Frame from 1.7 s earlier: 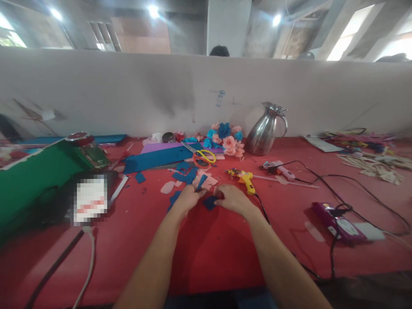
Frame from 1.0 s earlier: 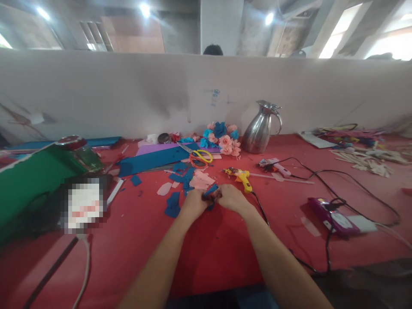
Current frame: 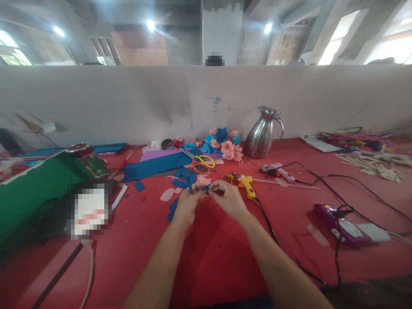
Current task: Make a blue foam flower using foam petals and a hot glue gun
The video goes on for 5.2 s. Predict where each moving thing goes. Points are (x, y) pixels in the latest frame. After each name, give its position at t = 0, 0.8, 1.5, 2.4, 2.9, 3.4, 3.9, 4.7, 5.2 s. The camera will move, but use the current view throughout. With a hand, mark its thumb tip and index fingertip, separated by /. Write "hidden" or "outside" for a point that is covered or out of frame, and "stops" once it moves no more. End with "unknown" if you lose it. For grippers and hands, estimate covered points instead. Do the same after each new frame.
blue foam petal: (207, 189) (210, 190) (210, 190) (208, 191) (208, 190) (206, 193) (208, 193) (204, 190) (202, 196)

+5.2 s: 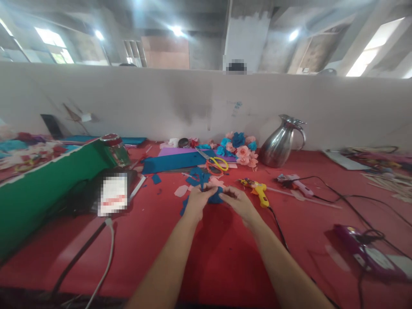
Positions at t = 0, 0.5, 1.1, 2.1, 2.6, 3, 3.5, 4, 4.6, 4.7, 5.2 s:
blue foam flower bud: (202, 181) (204, 182) (213, 186) (217, 201) (218, 200) (219, 201) (219, 200) (221, 195) (219, 189) (218, 189) (215, 171)
blue foam petal: (216, 196) (218, 195) (227, 204) (225, 212) (225, 212) (225, 211) (225, 211) (225, 211) (224, 202) (221, 198) (236, 178)
yellow hot glue gun: (259, 191) (259, 191) (258, 186) (260, 217) (255, 216) (253, 218) (255, 214) (259, 207) (266, 195) stops
left hand: (220, 189)/(217, 188) (221, 189)/(216, 189) (226, 199)/(222, 197) (222, 208)/(219, 205) (223, 209)/(220, 206) (223, 210)/(221, 206) (223, 212)/(221, 206) (222, 212)/(221, 206) (223, 205)/(223, 200) (222, 203)/(222, 198) (218, 181)/(219, 185)
right hand: (219, 195)/(220, 196) (224, 192)/(223, 193) (258, 193)/(259, 196) (261, 220)/(259, 229) (252, 224)/(252, 228) (250, 225)/(250, 226) (252, 222)/(253, 225) (254, 212)/(259, 220) (233, 198)/(231, 197) (228, 199)/(225, 201) (240, 177)/(236, 177)

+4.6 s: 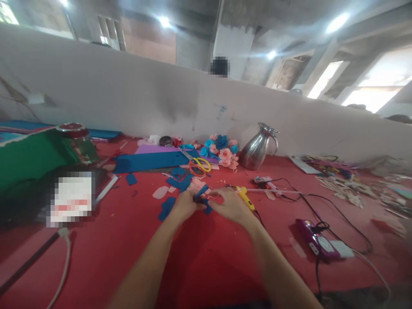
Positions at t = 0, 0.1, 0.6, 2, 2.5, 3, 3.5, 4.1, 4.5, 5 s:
blue foam flower bud: (202, 191) (201, 192) (199, 173) (210, 183) stops
blue foam petal: (205, 204) (203, 200) (219, 180) (213, 182) stops
left hand: (204, 207)/(205, 202) (204, 205)/(204, 200) (202, 183)/(202, 187) (212, 191)/(211, 192) (210, 191)/(210, 196) (209, 192)/(209, 194) (210, 192)/(210, 191) stops
right hand: (215, 201)/(213, 199) (210, 201)/(207, 203) (223, 179)/(219, 180) (218, 181)/(211, 182) (217, 181)/(212, 182) (218, 181)/(213, 183) (213, 188)/(213, 180) (210, 189)/(212, 182) (214, 188)/(216, 177) (208, 190)/(206, 189)

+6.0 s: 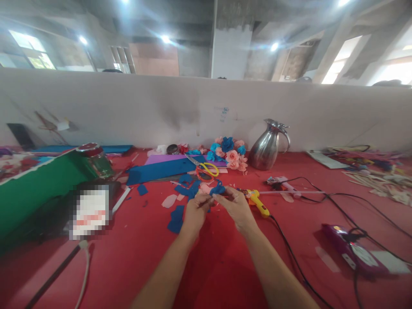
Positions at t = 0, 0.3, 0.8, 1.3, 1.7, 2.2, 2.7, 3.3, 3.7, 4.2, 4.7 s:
left hand: (215, 200)/(216, 205) (214, 199)/(215, 202) (213, 198)/(215, 198) (212, 199)/(214, 201) (211, 198)/(214, 200) (210, 198)/(214, 200) (212, 196)/(212, 193) (210, 197)/(210, 195) (209, 197)/(211, 197) (213, 195)/(212, 193) (213, 196)/(215, 193)
right hand: (214, 196)/(213, 194) (225, 188)/(223, 183) (217, 195)/(216, 194) (216, 194)/(214, 192) (230, 188)/(228, 186) (214, 197)/(213, 196) (215, 195)/(214, 195) (213, 197)/(211, 194) stops

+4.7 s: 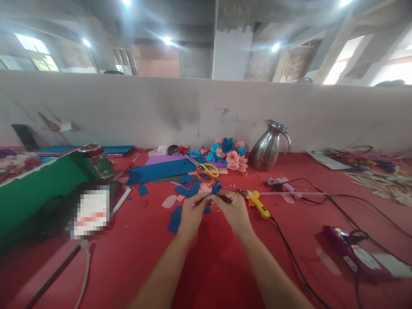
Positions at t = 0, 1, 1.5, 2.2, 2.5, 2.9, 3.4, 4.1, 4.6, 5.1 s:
blue foam flower bud: (216, 188) (213, 194) (209, 194) (201, 187) (204, 185) (204, 186) (204, 190) stops
left hand: (213, 197)/(215, 194) (216, 201)/(218, 198) (214, 201)/(214, 198) (210, 196)/(208, 198) (209, 196)/(209, 192) (209, 197)/(208, 193) (208, 197)/(207, 199) (209, 198)/(211, 196) (210, 199)/(213, 197) (205, 195)/(206, 191)
right hand: (213, 197)/(210, 195) (213, 198)/(211, 198) (212, 202)/(214, 191) (214, 200)/(210, 197) (208, 202)/(206, 204) (208, 203)/(204, 204) (210, 204)/(201, 204) (210, 202)/(203, 204) stops

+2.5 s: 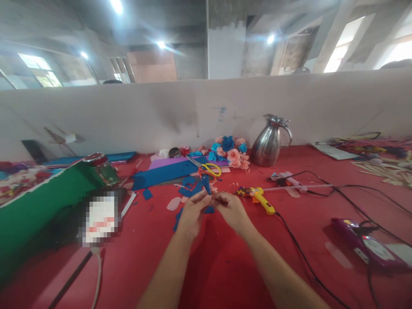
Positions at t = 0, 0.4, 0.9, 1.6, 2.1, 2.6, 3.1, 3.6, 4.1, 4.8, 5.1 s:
blue foam flower bud: (206, 185) (205, 187) (206, 190) (205, 192) (206, 191) (207, 190) (208, 192) (211, 198) (209, 188) (213, 192) (216, 192)
left hand: (211, 196)/(211, 192) (211, 197)/(210, 193) (210, 197)/(209, 199) (211, 198)/(213, 196) (212, 199)/(215, 197) (208, 196)/(208, 191) (212, 199)/(213, 191) (214, 202)/(215, 202) (214, 199)/(216, 193) stops
right hand: (211, 202)/(209, 204) (211, 203)/(207, 205) (212, 204)/(205, 205) (213, 202)/(206, 204) (213, 202)/(207, 206) (212, 203)/(208, 205) (211, 199)/(208, 200) (214, 198)/(209, 199) (212, 198)/(210, 202) (217, 195)/(215, 194) (220, 194)/(216, 195)

